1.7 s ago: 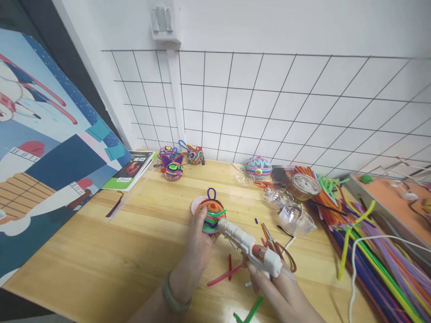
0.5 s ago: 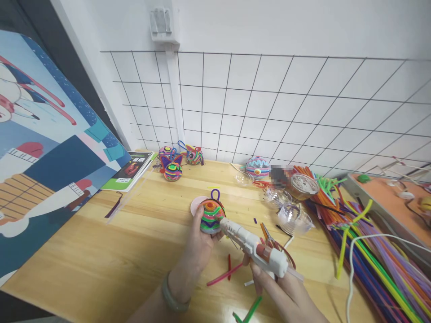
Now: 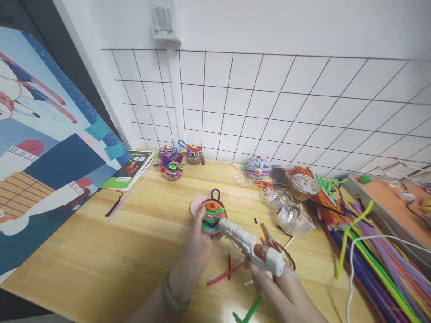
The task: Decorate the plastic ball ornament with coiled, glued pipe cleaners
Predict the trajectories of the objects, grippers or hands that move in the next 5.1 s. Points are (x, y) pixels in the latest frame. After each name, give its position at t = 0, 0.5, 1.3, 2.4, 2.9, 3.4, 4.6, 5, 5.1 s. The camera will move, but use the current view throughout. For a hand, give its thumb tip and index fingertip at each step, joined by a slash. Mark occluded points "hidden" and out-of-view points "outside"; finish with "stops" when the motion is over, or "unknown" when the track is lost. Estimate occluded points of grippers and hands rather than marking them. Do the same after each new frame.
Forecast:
multicolored pipe-cleaner ball ornament with purple loop: (213, 217) (212, 217) (222, 222) (232, 231) (232, 231) (234, 232) stops
white hot glue gun: (253, 247) (280, 237) (247, 233) (251, 218) stops
left hand: (205, 208)/(211, 205) (204, 206)/(211, 206) (215, 212)/(221, 208) (229, 222)/(233, 218) (232, 225)/(235, 217) (232, 225)/(235, 217) (238, 232)/(236, 217) stops
right hand: (251, 267)/(256, 286) (274, 247)/(263, 240) (249, 239)/(247, 229) (247, 238)/(244, 244) (248, 239)/(245, 244) stops

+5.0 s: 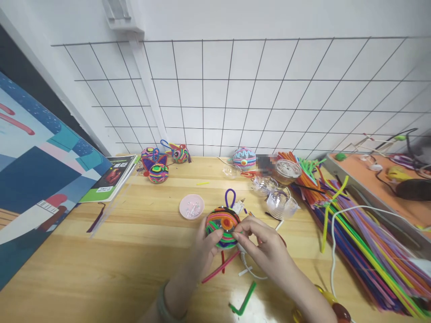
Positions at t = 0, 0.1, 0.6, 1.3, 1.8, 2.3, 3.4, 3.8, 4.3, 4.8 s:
left hand: (225, 230)/(224, 215) (224, 229)/(224, 215) (222, 226)/(224, 216) (222, 228)/(223, 216) (221, 230)/(222, 215) (222, 233)/(223, 215) (224, 232)/(223, 213) (224, 232)/(226, 215) (223, 229)/(218, 206) (224, 231)/(217, 206)

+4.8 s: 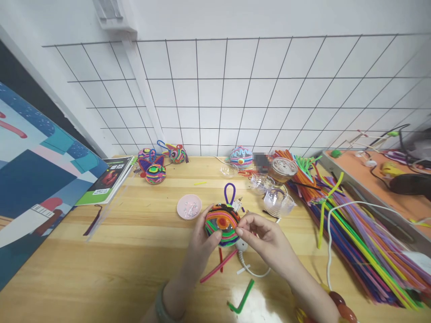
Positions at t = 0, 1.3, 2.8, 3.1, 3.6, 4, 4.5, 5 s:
multicolored pipe-cleaner ball ornament with purple loop: (222, 225) (222, 224) (228, 229) (239, 224) (266, 202) (263, 203) (240, 217) (233, 223)
left hand: (220, 230)/(214, 205) (219, 228)/(211, 204) (188, 225)/(216, 207) (189, 224)/(209, 204) (196, 212)/(198, 228) (212, 220)/(209, 222) (213, 228)/(211, 224) (211, 222)/(210, 230)
right hand: (235, 228)/(238, 233) (233, 229)/(237, 231) (234, 240)/(236, 205) (256, 227)/(245, 199) (285, 196)/(267, 194) (282, 199)/(267, 190) (254, 223)/(250, 191) (243, 231)/(243, 195)

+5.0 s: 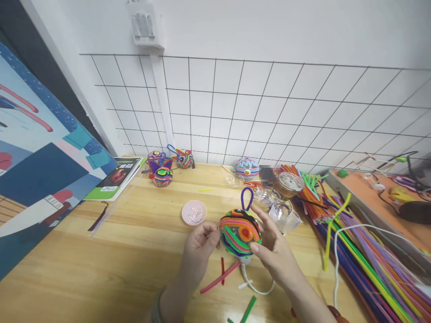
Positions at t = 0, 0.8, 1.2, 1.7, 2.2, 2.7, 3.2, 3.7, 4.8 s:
multicolored pipe-cleaner ball ornament with purple loop: (240, 232) (249, 224) (235, 233) (233, 234) (233, 234) (232, 233) (230, 233) (227, 232) (214, 223)
scissors with reddish-brown handles: (287, 252) (287, 252) (287, 252) (287, 252) (287, 252) (287, 252) (287, 252) (287, 252) (263, 239)
left hand: (219, 229)/(216, 237) (220, 232)/(210, 211) (235, 251)/(217, 210) (230, 246)/(223, 214) (230, 246)/(224, 215) (231, 246)/(222, 216) (230, 241)/(223, 217) (228, 235)/(221, 216) (210, 220)/(210, 212)
right hand: (251, 241)/(252, 206) (259, 231)/(263, 200) (242, 243)/(247, 209) (237, 245)/(244, 210) (237, 243)/(244, 211) (238, 245)/(242, 210) (239, 239)/(239, 213) (246, 232)/(241, 212) (263, 243)/(263, 239)

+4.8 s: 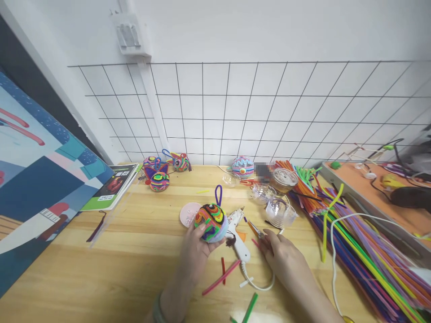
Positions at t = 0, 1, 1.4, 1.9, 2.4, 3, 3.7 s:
multicolored pipe-cleaner ball ornament with purple loop: (211, 223) (217, 228) (220, 229) (224, 232) (222, 230) (222, 230) (206, 219)
white hot glue gun: (236, 235) (236, 235) (236, 235) (236, 235) (236, 235) (236, 235) (234, 226)
scissors with reddish-brown handles: (261, 235) (239, 250) (242, 250) (244, 255) (253, 248) (267, 237) (276, 243)
left hand: (206, 221)/(207, 213) (221, 230)/(209, 212) (223, 233)/(214, 214) (228, 237)/(219, 217) (225, 234)/(217, 218) (223, 234)/(220, 219) (203, 223)/(199, 206)
right hand: (261, 240)/(262, 236) (243, 263)/(234, 244) (246, 261)/(236, 243) (245, 257)/(238, 247) (251, 247)/(248, 236) (271, 241)/(270, 249) (241, 246)/(239, 234)

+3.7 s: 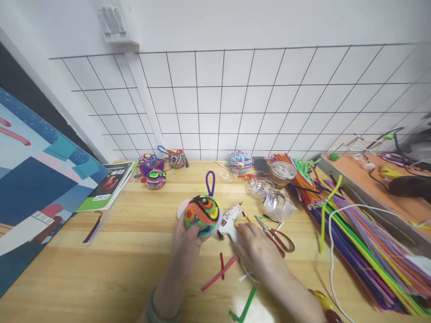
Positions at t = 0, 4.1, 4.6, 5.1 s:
multicolored pipe-cleaner ball ornament with purple loop: (203, 216) (211, 220) stops
left hand: (200, 221)/(196, 203) (208, 237)/(199, 204) (207, 236)/(199, 204) (208, 230)/(199, 205)

